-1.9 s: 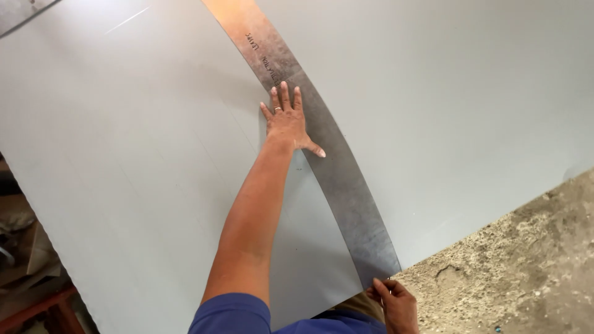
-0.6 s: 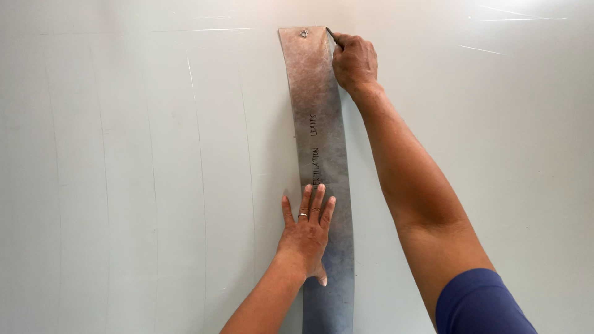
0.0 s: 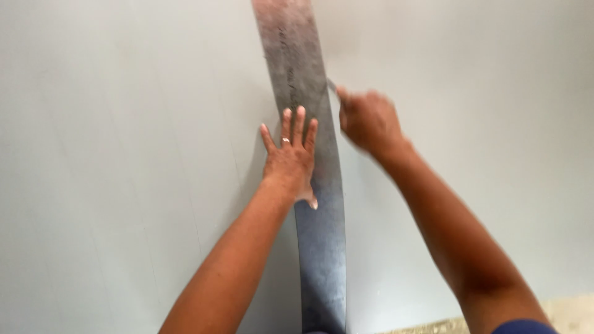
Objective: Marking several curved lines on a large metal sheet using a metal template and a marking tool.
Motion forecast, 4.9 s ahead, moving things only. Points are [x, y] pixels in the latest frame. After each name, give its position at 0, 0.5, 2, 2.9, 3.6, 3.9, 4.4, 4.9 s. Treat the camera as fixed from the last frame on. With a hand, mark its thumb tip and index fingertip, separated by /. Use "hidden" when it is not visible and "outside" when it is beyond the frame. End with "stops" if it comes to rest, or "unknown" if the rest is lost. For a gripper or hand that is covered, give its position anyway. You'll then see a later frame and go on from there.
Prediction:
curved metal template strip: [306, 125] [321, 119] [305, 148] [325, 164] [325, 155] [321, 146] [316, 140] [321, 151]
thin metal scriber: [334, 88] [379, 286] [373, 326] outside outside [355, 332] stops
left hand: [311, 211]/[312, 120] [325, 195]/[321, 98] [346, 300]/[343, 219] [326, 208]/[312, 156] [329, 206]/[313, 156] [328, 210]/[317, 161] stops
right hand: [345, 100]/[340, 94] [381, 310]/[381, 288] outside/[350, 326] [336, 333]/[330, 332] outside [337, 331]/[334, 328] stops

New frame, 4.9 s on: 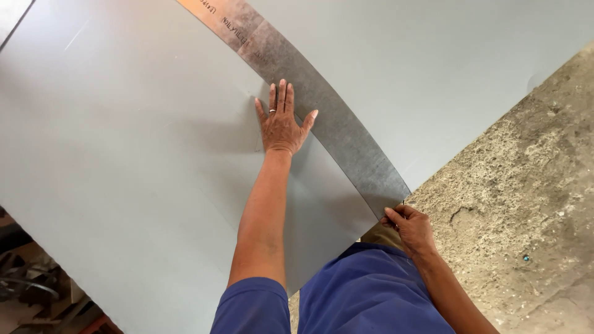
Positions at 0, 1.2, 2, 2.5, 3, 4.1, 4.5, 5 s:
curved metal template strip: [288, 72] [289, 64] [270, 69] [262, 68] [263, 79] [280, 69] [272, 74] [267, 90]
thin metal scriber: [403, 204] [401, 204] [422, 224] outside outside [386, 154] [389, 116] [345, 120]
left hand: [316, 110]/[290, 82] [319, 108]/[290, 78] [303, 106]/[281, 83] [299, 130]/[260, 59] [301, 143]/[271, 74] [315, 125]/[274, 50] [337, 146]/[290, 79] [389, 215]/[339, 154]
right hand: [388, 209]/[386, 210] [386, 209]/[383, 213] [428, 239]/[418, 233] [318, 5]/outside outside [407, 168]/[391, 150] [400, 125]/[389, 113] [367, 135]/[354, 123]

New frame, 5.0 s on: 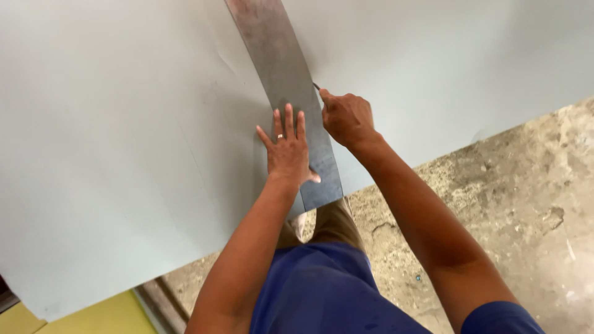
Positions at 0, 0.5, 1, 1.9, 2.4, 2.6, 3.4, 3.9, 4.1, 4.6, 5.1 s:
curved metal template strip: [260, 20] [267, 23] [304, 3] [314, 18] outside outside outside outside stops
thin metal scriber: [317, 88] [355, 224] [371, 174] [373, 177] [372, 177] [370, 175] [372, 175] stops
left hand: [319, 186]/[300, 115] [321, 182]/[301, 110] [349, 138]/[329, 77] [321, 77]/[307, 40] [320, 77]/[309, 42] [319, 77]/[310, 42] [320, 77]/[308, 40] [322, 75]/[309, 36] stops
right hand: [330, 110]/[324, 95] [362, 234]/[354, 224] [359, 175]/[355, 176] stops

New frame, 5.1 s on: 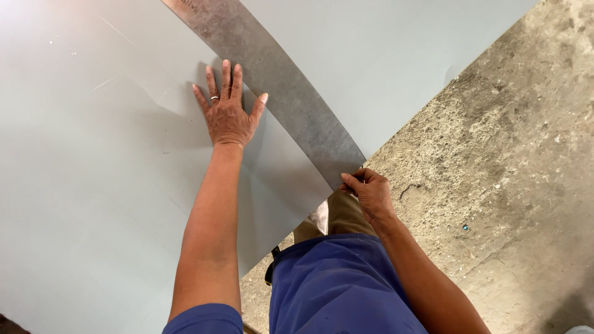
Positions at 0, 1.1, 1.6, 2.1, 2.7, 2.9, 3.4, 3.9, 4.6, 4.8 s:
curved metal template strip: [223, 23] [226, 31] [218, 22] outside [200, 31] [201, 30] [207, 29] [225, 32] [243, 66] [248, 62]
thin metal scriber: [362, 168] [361, 165] [367, 167] [369, 80] outside outside outside [331, 110] [311, 88] [316, 85]
left hand: [266, 97]/[237, 65] [267, 99]/[234, 67] [251, 73]/outside [249, 69]/outside [251, 111]/[208, 26] [251, 113]/[210, 29] [248, 108]/[214, 25] [268, 100]/[218, 18] [350, 185]/[305, 122] [349, 183]/[305, 120]
right hand: [344, 176]/[346, 177] [345, 170]/[346, 174] [351, 174]/[353, 180] [376, 69]/[365, 54] outside outside outside [351, 128]/[338, 110] [328, 92]/[317, 87] [337, 100]/[328, 88]

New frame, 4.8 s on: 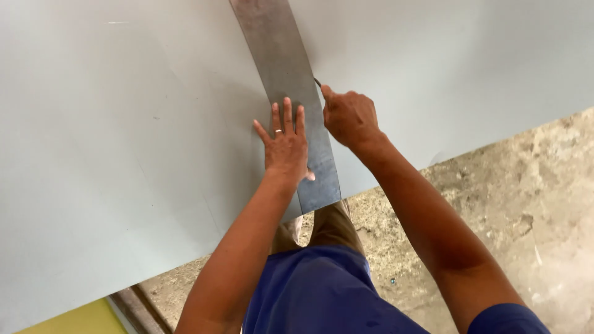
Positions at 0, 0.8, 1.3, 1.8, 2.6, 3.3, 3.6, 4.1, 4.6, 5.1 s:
curved metal template strip: [269, 32] [278, 39] [272, 36] [285, 46] [284, 36] [287, 31] [288, 32] [287, 28] [281, 24] [281, 24]
thin metal scriber: [318, 83] [365, 192] [343, 207] [339, 201] [341, 203] [342, 202] [341, 197] stops
left hand: [311, 182]/[296, 109] [338, 172]/[321, 102] [284, 100]/[269, 54] [289, 90]/[265, 47] [292, 91]/[273, 51] [291, 91]/[273, 52] [291, 87]/[270, 47] stops
right hand: [331, 104]/[327, 91] [353, 200]/[348, 198] [318, 208]/[313, 211] [323, 203]/[322, 202] [323, 203]/[323, 201] [325, 203]/[325, 202] [324, 200]/[323, 201] stops

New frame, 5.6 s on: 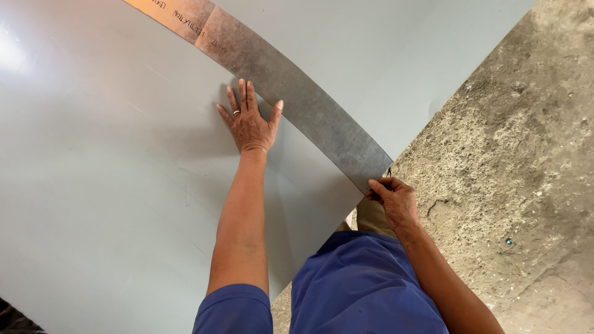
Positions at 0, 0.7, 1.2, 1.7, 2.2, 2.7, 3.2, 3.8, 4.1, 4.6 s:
curved metal template strip: [249, 58] [248, 56] [247, 56] [232, 27] [232, 40] [235, 48] [234, 32] [281, 56] [284, 61] [290, 68]
thin metal scriber: [389, 173] [388, 172] [382, 90] outside outside outside [300, 46] [377, 60] [356, 73] [468, 183]
left hand: [282, 102]/[248, 81] [282, 102]/[248, 81] [279, 92]/[224, 43] [275, 84]/[219, 18] [281, 93]/[224, 33] [281, 94]/[225, 40] [288, 84]/[225, 27] [364, 122]/[310, 65] [411, 181]/[363, 121] [403, 171]/[354, 114]
right hand: [371, 183]/[372, 182] [372, 183]/[372, 183] [435, 201]/[431, 198] [388, 0]/outside outside outside [327, 53]/[306, 43] [389, 66]/[376, 57] [365, 74]/[355, 70] [471, 186]/[458, 181]

